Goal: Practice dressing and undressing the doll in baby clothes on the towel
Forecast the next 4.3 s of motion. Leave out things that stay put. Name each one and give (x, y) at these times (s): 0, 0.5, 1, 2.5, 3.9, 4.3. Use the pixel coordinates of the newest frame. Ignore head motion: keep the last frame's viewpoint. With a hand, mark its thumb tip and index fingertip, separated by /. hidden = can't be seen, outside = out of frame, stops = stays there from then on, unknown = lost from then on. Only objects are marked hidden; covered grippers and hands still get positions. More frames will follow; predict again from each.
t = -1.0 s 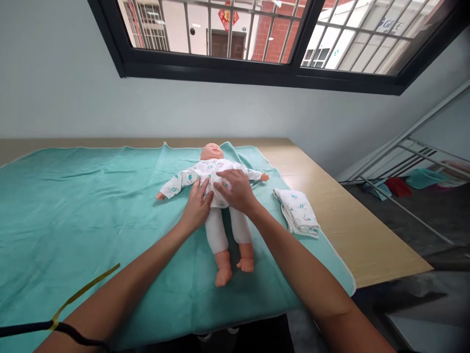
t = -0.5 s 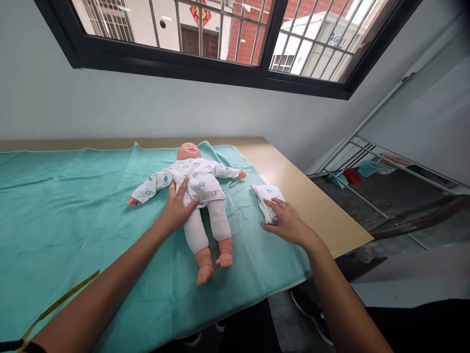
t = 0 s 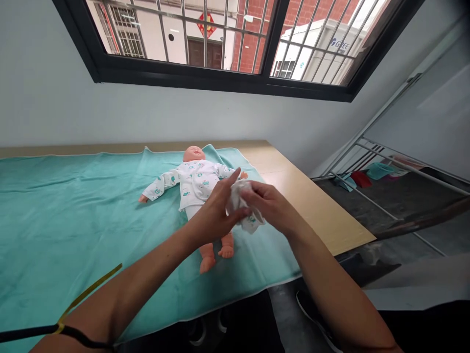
white patterned baby pants: (244, 204) (223, 225) (213, 255) hidden (216, 230) (215, 231)
left hand: (243, 209)/(241, 174) (175, 179)/(184, 182) (234, 204)/(237, 187) unknown
right hand: (248, 187)/(242, 192) (267, 191)/(261, 178) (239, 207)/(229, 177) unknown

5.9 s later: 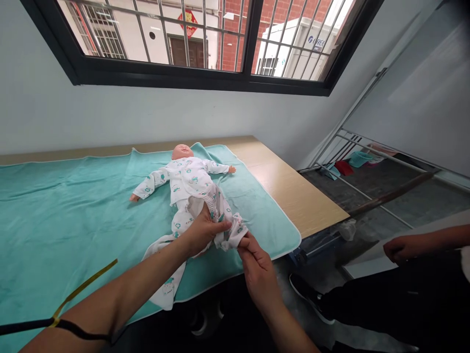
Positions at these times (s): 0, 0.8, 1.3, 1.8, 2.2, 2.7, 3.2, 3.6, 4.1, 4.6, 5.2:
white patterned baby pants: (209, 218) (214, 220) (212, 219) (195, 240) (186, 249) (199, 288) (202, 282) (205, 266) (205, 255) (204, 251) (204, 248)
left hand: (239, 223)/(229, 199) (232, 227)/(223, 197) (231, 219)/(224, 200) (235, 280)/(245, 252) (216, 283)/(230, 266) (216, 242)/(221, 238) (225, 240)/(227, 220) (211, 230)/(221, 206) (224, 221)/(226, 203) (218, 213)/(219, 213) (215, 210)/(220, 197)
right hand: (239, 244)/(229, 240) (243, 229)/(243, 229) (237, 231)/(244, 232) (229, 278)/(225, 230) (236, 270)/(233, 272) (223, 244)/(224, 239) (223, 235)/(219, 222) (228, 224)/(220, 208) (226, 213)/(220, 203) (225, 208)/(221, 205) (218, 210)/(222, 194)

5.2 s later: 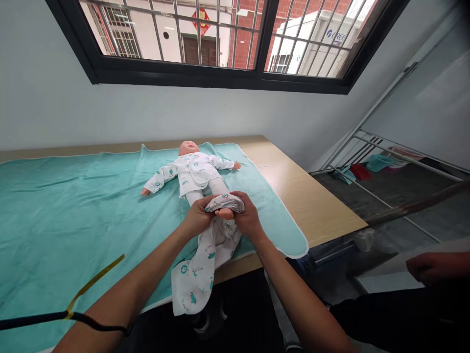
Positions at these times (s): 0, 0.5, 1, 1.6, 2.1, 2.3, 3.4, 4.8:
white patterned baby pants: (210, 249) (208, 246) (208, 251) (208, 257) (226, 252) (223, 245) (214, 231) (219, 238)
left hand: (223, 211)/(228, 198) (219, 210)/(228, 204) (219, 214)/(222, 210) (209, 224)/(205, 228) (218, 233)/(219, 211) (222, 248)/(228, 209) (210, 229)/(205, 196) (217, 244)/(220, 206)
right hand: (225, 211)/(230, 195) (232, 207)/(225, 198) (234, 201)/(235, 203) (212, 239)/(212, 228) (236, 217)/(234, 215) (233, 211)/(232, 210) (220, 250)/(220, 244) (239, 240)/(228, 234)

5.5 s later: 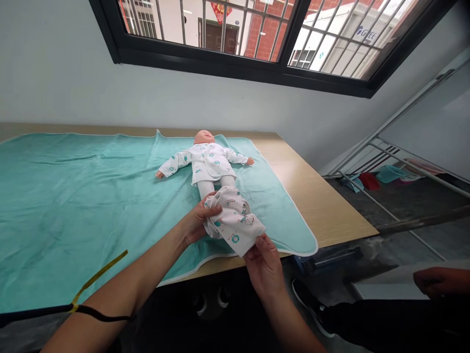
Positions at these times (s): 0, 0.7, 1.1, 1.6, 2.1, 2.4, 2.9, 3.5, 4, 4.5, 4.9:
white patterned baby pants: (234, 220) (233, 224) (237, 230) (232, 223) (232, 221) (233, 222) (236, 224) (232, 226) (238, 229) stops
left hand: (225, 209)/(227, 191) (219, 217)/(230, 193) (237, 224)/(242, 199) (227, 205)/(231, 191) (231, 212)/(226, 189) (228, 206)/(224, 191) (247, 235)/(242, 200) (235, 214)/(230, 195) (246, 233)/(242, 208) (239, 224)/(233, 205) (239, 219)/(232, 208)
right hand: (257, 236)/(257, 238) (267, 231)/(270, 236) (252, 232)/(259, 220) (255, 229)/(267, 242) (247, 226)/(250, 215) (258, 230)/(261, 241) (244, 232)/(257, 241) (234, 237)/(236, 226) (244, 232)/(253, 241) (243, 234)/(256, 242) (234, 241)/(240, 224)

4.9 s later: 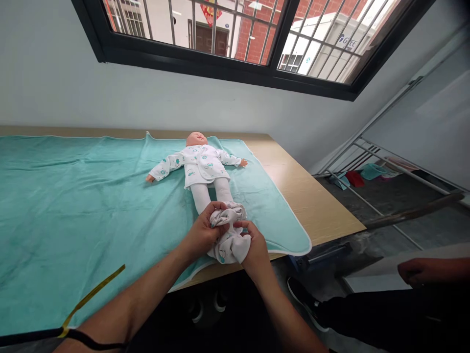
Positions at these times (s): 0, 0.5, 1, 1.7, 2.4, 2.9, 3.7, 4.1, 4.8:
white patterned baby pants: (231, 233) (233, 231) (230, 234) (217, 241) (212, 236) (210, 235) (211, 235) (215, 232) (215, 224)
left hand: (234, 223)/(227, 211) (239, 246)/(234, 205) (234, 249)/(235, 213) (209, 255)/(209, 224) (212, 241)/(206, 214) (215, 241)/(207, 212) (220, 230)/(214, 211) (214, 233)/(209, 207) (209, 214)/(196, 198)
right hand: (230, 245)/(235, 227) (230, 237)/(245, 207) (225, 235)/(223, 204) (225, 240)/(209, 229) (213, 233)/(204, 228) (213, 232)/(207, 229) (217, 229)/(212, 225) (221, 227)/(206, 216) (221, 219)/(204, 208)

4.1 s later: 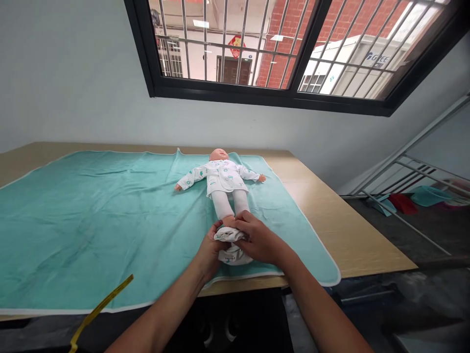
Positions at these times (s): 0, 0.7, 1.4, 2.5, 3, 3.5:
white patterned baby pants: (232, 244) (232, 236) (230, 229) (227, 216) (225, 211) (226, 215)
left hand: (231, 244)/(227, 219) (227, 226)/(215, 209) (228, 224)/(219, 204) (221, 211)/(220, 203) unknown
right hand: (237, 239)/(225, 227) (238, 232)/(223, 219) (235, 224)/(227, 213) (232, 212)/(227, 203) (228, 204)/(225, 196) (232, 209)/(224, 204)

